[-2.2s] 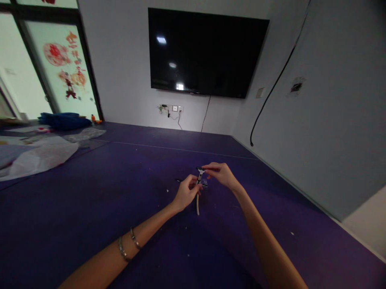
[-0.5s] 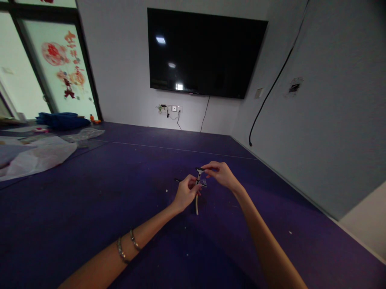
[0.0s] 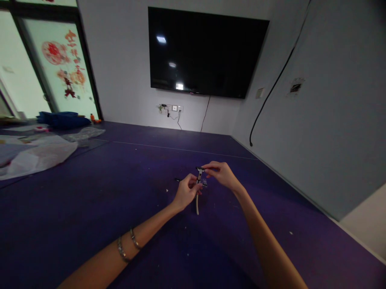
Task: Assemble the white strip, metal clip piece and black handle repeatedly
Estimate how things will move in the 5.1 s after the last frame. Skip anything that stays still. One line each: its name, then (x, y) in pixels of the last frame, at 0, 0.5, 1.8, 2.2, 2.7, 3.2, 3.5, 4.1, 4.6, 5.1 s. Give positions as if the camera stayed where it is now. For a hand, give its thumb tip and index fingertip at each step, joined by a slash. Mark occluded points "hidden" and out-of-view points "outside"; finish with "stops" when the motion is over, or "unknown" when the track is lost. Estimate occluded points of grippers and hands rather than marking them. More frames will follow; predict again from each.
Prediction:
black and silver razor handle: (199, 177) (199, 177) (196, 175) (190, 173) (194, 175) (191, 193) stops
small black razor cartridge: (179, 180) (179, 180) (179, 180) (179, 180) (179, 180) (179, 179) (179, 180) (178, 179) (193, 177) (196, 178)
left hand: (203, 184)/(198, 184) (204, 184)/(198, 184) (201, 180)/(197, 180) (192, 168)/(196, 166) (187, 165)/(187, 163) (175, 178)/(176, 174) (175, 181)/(177, 178) (174, 180)/(176, 179) (189, 178)/(192, 177) (193, 179)/(195, 176)
right hand: (205, 170)/(201, 169) (205, 170)/(201, 169) (206, 169)/(202, 164) (199, 176)/(195, 178) (194, 175)/(196, 184) (192, 193)/(195, 192) (194, 186)/(198, 188) (208, 175)/(206, 178) (199, 177)/(197, 176) (201, 178)/(200, 179)

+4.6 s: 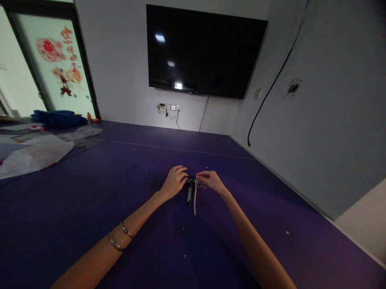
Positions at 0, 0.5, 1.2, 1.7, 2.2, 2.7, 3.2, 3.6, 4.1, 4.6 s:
left hand: (187, 178)/(190, 177) (191, 179)/(193, 177) (199, 187)/(200, 177) (199, 187)/(201, 177) (200, 187)/(201, 178) (200, 187)/(201, 179) (200, 187)/(202, 179) (199, 188)/(201, 179) (198, 178)/(198, 173) (193, 195)/(187, 193)
right hand: (197, 177)/(195, 176) (199, 178)/(198, 179) (207, 180)/(206, 180) (206, 181)/(204, 181) (206, 183)/(203, 182) (206, 183)/(204, 183) (206, 183)/(204, 183) (206, 183)/(203, 183) (207, 181)/(205, 179) (205, 174)/(203, 173)

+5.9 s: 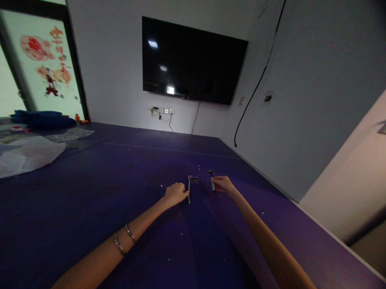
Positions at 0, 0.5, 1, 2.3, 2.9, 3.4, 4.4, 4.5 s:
black and silver razor handle: (212, 181) (235, 192) (230, 187) (236, 192) stops
curved white strip: (189, 189) (189, 189) (190, 186) (246, 191) (245, 194) (245, 193) (244, 188) (244, 188)
metal clip cartridge holder: (195, 180) (195, 180) (195, 180) (195, 180) (195, 180) (209, 187) (248, 193) (248, 193)
left hand: (189, 192)/(184, 194) (191, 193)/(186, 194) (190, 192)/(187, 194) (195, 185)/(194, 177) (195, 183)/(194, 176) (208, 191)/(208, 179) (195, 192)/(194, 186) (195, 191)/(194, 186)
right hand: (212, 181)/(211, 182) (236, 192)/(234, 191) (226, 187)/(225, 186) (245, 190)/(243, 191) (243, 192)/(242, 193) (219, 195)/(215, 179) (254, 196)/(245, 190) (254, 196)/(245, 190)

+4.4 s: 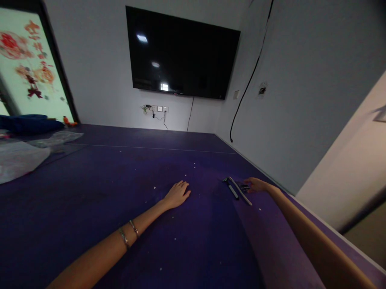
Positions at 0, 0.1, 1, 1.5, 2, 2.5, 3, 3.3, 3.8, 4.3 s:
black and silver razor handle: (232, 189) (232, 189) (232, 189) (232, 189) (232, 189) (232, 189) (232, 189) (231, 187) (231, 187) (220, 179)
left hand: (190, 191)/(189, 185) (190, 191)/(189, 186) (165, 182)/(165, 177) (156, 184)/(156, 179) (156, 185)/(156, 180) (156, 185)/(155, 179) (155, 184)/(155, 179) (155, 184)/(155, 179) (155, 185)/(155, 179) (165, 180)/(168, 179)
right hand: (250, 191)/(242, 185) (251, 191)/(242, 185) (206, 188)/(204, 181) (205, 190)/(203, 184) unknown

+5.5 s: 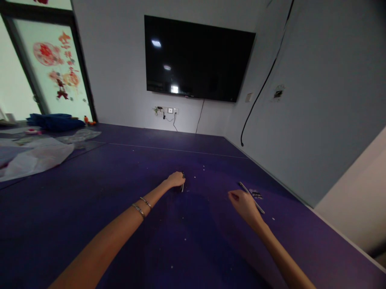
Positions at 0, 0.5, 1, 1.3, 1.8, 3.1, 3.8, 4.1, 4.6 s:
curved white strip: (252, 198) (252, 198) (252, 198) (248, 194) (206, 187) (193, 187) stops
left hand: (185, 179)/(183, 181) (186, 181)/(182, 183) (185, 185)/(179, 190) (184, 188)/(180, 191) (184, 187)/(181, 190) (176, 183)/(174, 180) stops
right hand: (230, 194)/(227, 197) (246, 197)/(242, 200) (252, 197)/(257, 199) (249, 198)/(252, 203) (205, 190)/(207, 193) (253, 189)/(252, 186) (256, 196)/(255, 190) (254, 194)/(254, 189) (253, 192)/(252, 185)

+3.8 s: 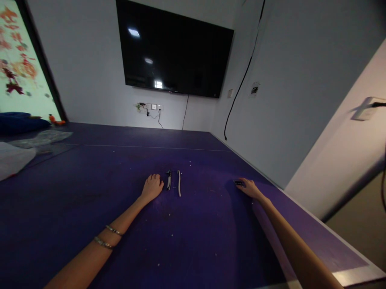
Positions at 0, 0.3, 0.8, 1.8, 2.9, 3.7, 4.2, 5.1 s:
metal clip cartridge holder: (240, 183) (235, 181) (235, 179) (189, 179) stops
right hand: (238, 186)/(237, 180) (236, 184)/(236, 179) (235, 182)/(235, 175) (187, 179)/(192, 176) (190, 182)/(189, 173) (204, 183)/(202, 178) (193, 183)/(193, 175) (192, 182)/(191, 177)

